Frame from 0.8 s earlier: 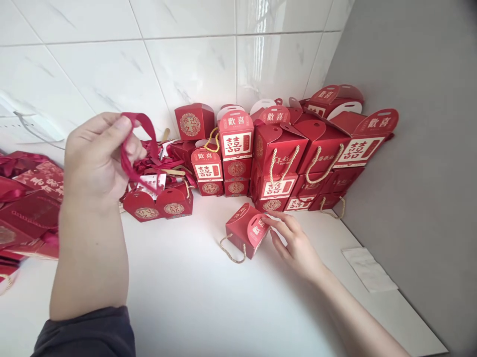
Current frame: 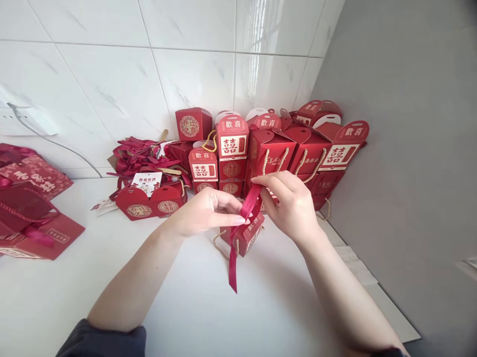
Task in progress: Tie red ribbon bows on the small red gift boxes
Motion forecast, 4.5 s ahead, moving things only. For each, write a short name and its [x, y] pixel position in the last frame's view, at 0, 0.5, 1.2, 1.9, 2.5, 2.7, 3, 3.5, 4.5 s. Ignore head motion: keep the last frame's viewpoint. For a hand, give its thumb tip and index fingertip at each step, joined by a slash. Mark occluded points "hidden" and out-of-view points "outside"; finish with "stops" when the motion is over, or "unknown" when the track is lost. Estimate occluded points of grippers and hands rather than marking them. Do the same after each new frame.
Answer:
red satin ribbon: [244, 213] [231, 187] [261, 208] [255, 240] [266, 218] [278, 236] [285, 245] [285, 253] [273, 251]
left hand: [248, 223]/[251, 219] [224, 188]/[231, 187] [252, 216]/[251, 229] [257, 253]/[267, 238] [230, 222]/[226, 230] [241, 226]/[237, 233] [240, 220]/[242, 215] [243, 218]/[244, 218] [239, 210]/[239, 202]
right hand: [265, 185]/[253, 183] [258, 202]/[255, 210] [267, 201]/[264, 212] [278, 184]/[270, 187] [303, 216]/[294, 209] [271, 222]/[260, 209] [264, 217]/[253, 208] [273, 226]/[271, 236] [252, 199]/[250, 210]

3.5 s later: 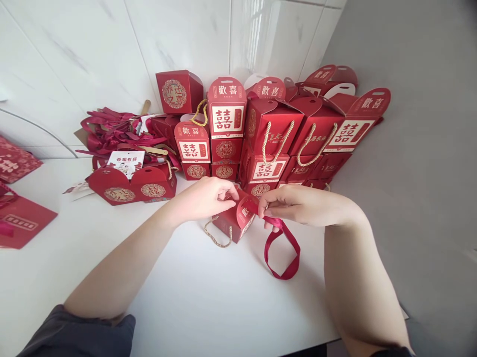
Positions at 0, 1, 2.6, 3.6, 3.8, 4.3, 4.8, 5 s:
red satin ribbon: [282, 243] [268, 241] [266, 240] [266, 239] [265, 240] [264, 237] [255, 216] [252, 212]
left hand: [235, 204]/[236, 204] [231, 195]/[231, 187] unknown
right hand: [269, 213]/[266, 224] [246, 182]/[244, 195] [232, 188]/[231, 200] [233, 185]/[232, 199] [233, 183]/[232, 196] [234, 186]/[232, 194] [257, 209]/[266, 217] [251, 214]/[261, 214]

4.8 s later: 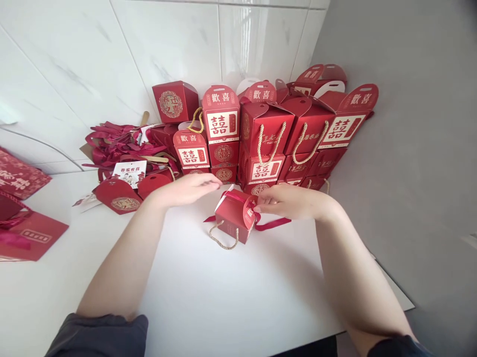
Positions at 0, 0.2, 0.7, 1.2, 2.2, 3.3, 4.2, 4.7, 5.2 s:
small red gift box with gold rope handle: [236, 215] [236, 216] [236, 224] [223, 235] [223, 235] [223, 235] [224, 233] [228, 234] [234, 237]
red satin ribbon: [255, 215] [253, 212] [241, 211] [234, 207] [227, 191] [226, 205] [247, 170] [243, 169] [243, 167]
left hand: [219, 187]/[222, 187] [233, 201]/[226, 199] [239, 220]/[230, 235] [197, 206]/[198, 218] [238, 176]/[230, 179] [238, 180]/[238, 185] [217, 241]/[241, 192] [226, 237]/[235, 210] [234, 235]/[241, 229]
right hand: [257, 208]/[267, 215] [252, 214]/[261, 214] [251, 216]/[255, 211] [268, 179]/[268, 178] [246, 166]/[246, 171] [239, 187]/[244, 193] [267, 145]/[273, 155] [258, 137]/[268, 153] [258, 137]/[265, 150]

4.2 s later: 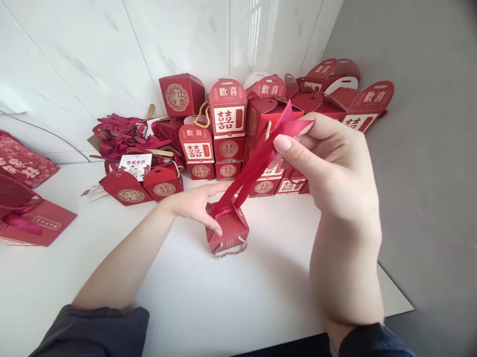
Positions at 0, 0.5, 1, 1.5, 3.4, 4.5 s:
small red gift box with gold rope handle: [227, 228] [231, 229] [236, 232] [237, 230] [229, 232] [230, 236]
red satin ribbon: [255, 167] [250, 166] [251, 163] [240, 211] [220, 225] [222, 230]
left hand: [220, 236]/[245, 189] [228, 232]/[238, 206] [236, 230]/[243, 225] [241, 229]/[242, 228] [243, 225]/[232, 232] [234, 234]/[225, 241]
right hand: [277, 142]/[282, 152] [267, 133]/[276, 150] [267, 134]/[274, 147] [255, 196]/[255, 210] [196, 297]/[189, 297] unknown

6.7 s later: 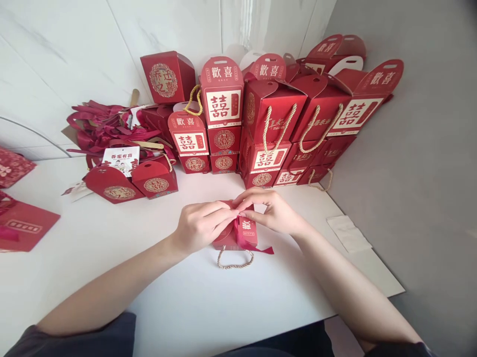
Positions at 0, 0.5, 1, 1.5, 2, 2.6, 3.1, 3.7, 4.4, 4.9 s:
small red gift box with gold rope handle: [236, 228] [242, 230] [245, 229] [244, 230] [246, 230] [248, 229] [246, 230] [247, 230] [242, 226] [241, 224]
red satin ribbon: [239, 229] [243, 233] [247, 237] [247, 238] [256, 210] [249, 219] [242, 224] [241, 225] [237, 221] [236, 220]
left hand: [232, 216]/[237, 217] [237, 221]/[242, 222] [237, 222]/[243, 223] [237, 222]/[245, 222] [237, 223]/[245, 225] [237, 224]/[247, 227] [239, 228]/[228, 227] [232, 228]/[237, 223] [230, 220]/[216, 231] [227, 223]/[217, 229]
right hand: [243, 215]/[236, 215] [248, 222]/[244, 223] [254, 216]/[250, 216] [251, 217]/[248, 219] [285, 188]/[277, 183] [249, 215]/[256, 221] [249, 219]/[258, 224] [249, 220]/[259, 224] [259, 215]/[270, 222] [249, 221]/[263, 219]

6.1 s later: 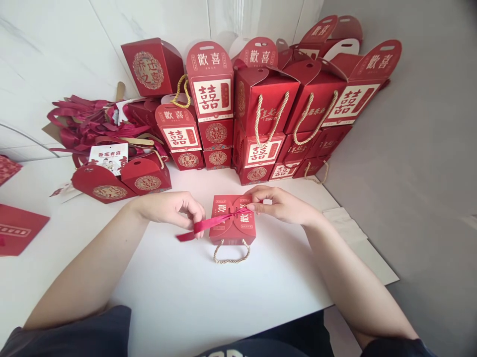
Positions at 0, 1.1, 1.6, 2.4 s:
red satin ribbon: [224, 217] [220, 212] [224, 207] [228, 207]
left hand: [197, 234]/[200, 240] [201, 222]/[194, 223] [221, 210]/[220, 215] [227, 207]/[231, 204]
right hand: [247, 208]/[259, 214] [249, 202]/[250, 210] [247, 204]/[250, 211] [249, 212]/[242, 212]

